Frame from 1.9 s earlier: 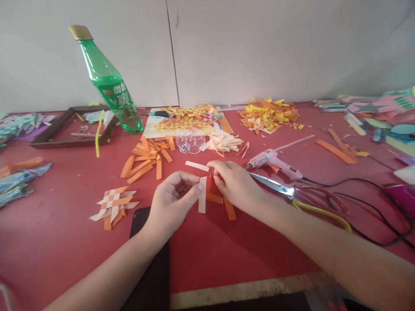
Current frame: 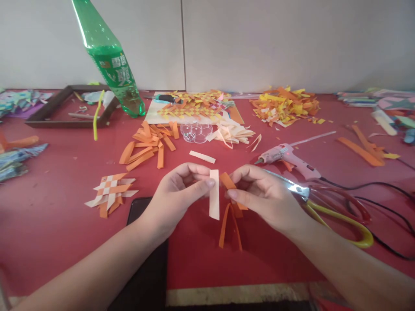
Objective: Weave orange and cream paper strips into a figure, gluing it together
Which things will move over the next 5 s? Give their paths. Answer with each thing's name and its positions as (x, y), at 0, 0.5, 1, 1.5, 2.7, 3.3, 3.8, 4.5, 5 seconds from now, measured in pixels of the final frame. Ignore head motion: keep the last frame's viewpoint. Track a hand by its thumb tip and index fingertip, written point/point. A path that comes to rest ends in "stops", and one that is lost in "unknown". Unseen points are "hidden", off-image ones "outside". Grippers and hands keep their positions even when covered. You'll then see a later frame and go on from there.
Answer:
folded cream paper strip: (214, 194) (215, 194) (214, 194) (214, 194) (215, 194) (218, 209) (220, 214) (220, 213) (221, 216)
folded orange paper strip: (231, 187) (235, 192) (226, 188) (224, 195) (231, 182) (227, 190) (228, 193) (232, 193) (236, 195)
left hand: (213, 180)/(208, 176) (213, 182)/(208, 176) (213, 179)/(205, 176) (212, 177)/(206, 173) (215, 179)/(211, 170) (223, 194)/(225, 190) (230, 198)/(227, 195) (228, 196)/(228, 195) (225, 194)/(228, 198)
right hand: (226, 190)/(233, 185) (227, 185)/(231, 192) (226, 190)/(233, 189) (227, 199)/(229, 203) (237, 184)/(235, 181) (236, 190)/(230, 189) (237, 192)/(230, 193) (237, 192)/(235, 192) (237, 192)/(237, 192)

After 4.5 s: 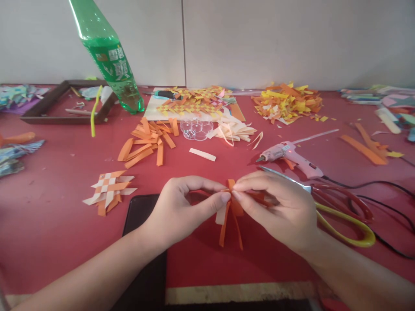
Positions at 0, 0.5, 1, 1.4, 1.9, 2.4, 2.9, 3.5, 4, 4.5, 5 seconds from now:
folded cream paper strip: (221, 212) (222, 215) (220, 213) (220, 217) (219, 219) (217, 219) (240, 225) (237, 216) (240, 222) (231, 205) (216, 213)
folded orange paper strip: (233, 192) (238, 194) (238, 194) (238, 194) (239, 195) (237, 198) (245, 222) (241, 215) (243, 221) (237, 205) (233, 186)
left hand: (229, 194)/(229, 194) (226, 192)/(229, 196) (227, 194)/(230, 195) (227, 196)/(230, 196) (226, 197)/(230, 197) (232, 201)/(234, 201) (238, 226)/(259, 229) (239, 219)/(250, 220) (237, 223)/(250, 230) (231, 205)/(232, 207) (222, 185)/(216, 189)
right hand: (238, 190)/(236, 191) (238, 190)/(238, 191) (238, 189)/(239, 190) (240, 191)/(241, 190) (240, 193)/(242, 192) (242, 200)/(243, 200) (250, 215)/(246, 222) (247, 211)/(244, 219) (249, 216)/(246, 223) (237, 203)/(238, 210) (247, 183)/(247, 179)

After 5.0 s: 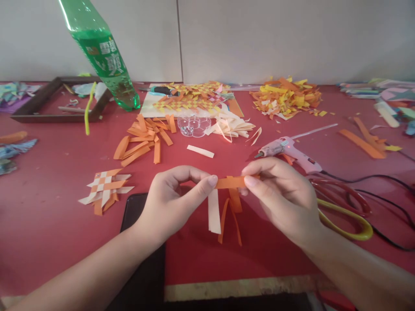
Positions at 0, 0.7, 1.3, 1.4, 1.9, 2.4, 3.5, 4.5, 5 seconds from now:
pink hot glue gun: (287, 149) (287, 149) (287, 149) (287, 149) (287, 149) (287, 149) (287, 149) (309, 123) (289, 157)
folded cream paper strip: (214, 210) (211, 209) (227, 206) (229, 207) (236, 203) (229, 192) (228, 181) (206, 164) (205, 162)
folded orange paper strip: (231, 182) (233, 179) (231, 185) (229, 185) (259, 200) (243, 211) (233, 201) (222, 182) (217, 179)
left hand: (219, 182)/(214, 185) (212, 174)/(206, 184) (230, 184)/(221, 172) (232, 190)/(220, 171) (230, 185)/(229, 193) (226, 196)/(227, 186) (222, 185)/(217, 187) (207, 168)/(202, 169) (202, 168)/(198, 167)
right hand: (246, 179)/(245, 175) (243, 183)/(240, 172) (234, 195)/(230, 200) (235, 194)/(233, 197) (235, 200)/(237, 198) (238, 190)/(244, 189) (245, 171)/(245, 165) (288, 147)/(294, 147) unknown

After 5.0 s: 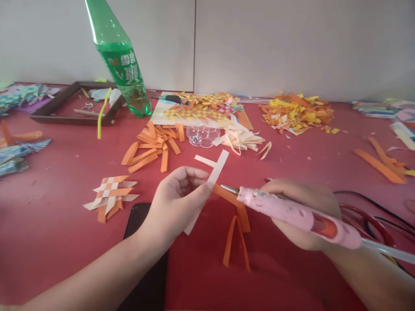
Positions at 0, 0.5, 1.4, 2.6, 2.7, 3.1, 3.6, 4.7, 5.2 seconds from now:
pink hot glue gun: (305, 178) (280, 216) (279, 217) (280, 210) (281, 195) (285, 154) (284, 164) stops
folded cream paper strip: (214, 176) (219, 178) (222, 179) (225, 178) (221, 176) (211, 168) (214, 167) (236, 195) (236, 193)
folded orange paper strip: (226, 195) (226, 199) (224, 197) (229, 199) (225, 196) (226, 189) (227, 191) (237, 223) (237, 225)
folded orange paper strip: (243, 216) (243, 216) (243, 216) (243, 216) (243, 216) (243, 216) (243, 216) (263, 195) (266, 195)
left hand: (211, 182)/(206, 180) (214, 189)/(215, 179) (212, 191)/(218, 180) (213, 189)/(217, 181) (212, 187)/(214, 178) (208, 176)/(206, 175) (209, 176)/(207, 175) (228, 201)/(228, 199) (228, 199)/(228, 198)

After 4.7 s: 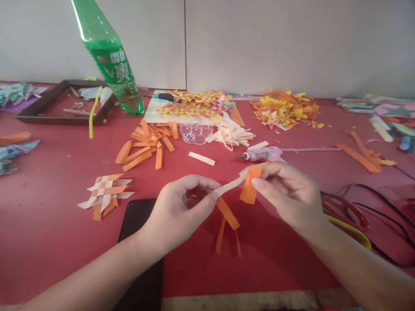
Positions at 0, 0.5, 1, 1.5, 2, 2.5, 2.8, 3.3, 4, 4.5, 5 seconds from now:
folded cream paper strip: (227, 187) (227, 185) (229, 189) (227, 190) (227, 189) (225, 185) (226, 185) (232, 184) (236, 187) (234, 184) (239, 189)
folded orange paper strip: (250, 185) (253, 185) (251, 188) (247, 190) (244, 189) (247, 179) (240, 183) (231, 191) (232, 201) (233, 201) (236, 206)
left hand: (219, 193)/(219, 191) (219, 191)/(220, 191) (222, 193)/(223, 193) (221, 194)/(222, 192) (219, 193)/(219, 187) (218, 191)/(216, 186) (220, 192)/(216, 187) (220, 194)/(218, 187) (219, 195)/(218, 188) (221, 194)/(218, 187) (225, 199)/(223, 190)
right hand: (253, 179)/(259, 182) (256, 178)/(260, 182) (252, 182)/(257, 184) (245, 186)/(259, 180) (240, 191)/(250, 174) (244, 186)/(241, 179) (236, 192)/(235, 187) (230, 198)/(226, 192) (233, 195)/(229, 199) (235, 195)/(236, 203) (235, 199)/(228, 199)

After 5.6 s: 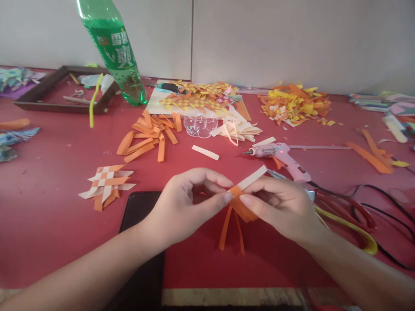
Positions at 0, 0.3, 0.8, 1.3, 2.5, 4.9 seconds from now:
pink hot glue gun: (279, 153) (279, 153) (279, 153) (279, 153) (279, 153) (286, 187)
folded cream paper strip: (245, 183) (245, 181) (246, 181) (245, 181) (230, 193) (225, 200)
folded orange paper strip: (240, 210) (240, 209) (245, 213) (242, 208) (237, 208) (208, 180)
folded orange paper strip: (243, 200) (242, 198) (241, 195) (242, 197) (242, 206) (215, 181)
left hand: (234, 195)/(231, 187) (233, 194)/(231, 187) (233, 194)/(229, 188) (232, 194)/(230, 188) (232, 192)/(231, 199) (198, 211)/(211, 197)
right hand: (240, 194)/(237, 199) (239, 195)/(236, 199) (239, 197)/(238, 201) (240, 198)/(240, 202) (238, 203)/(240, 209) (267, 212)/(267, 219)

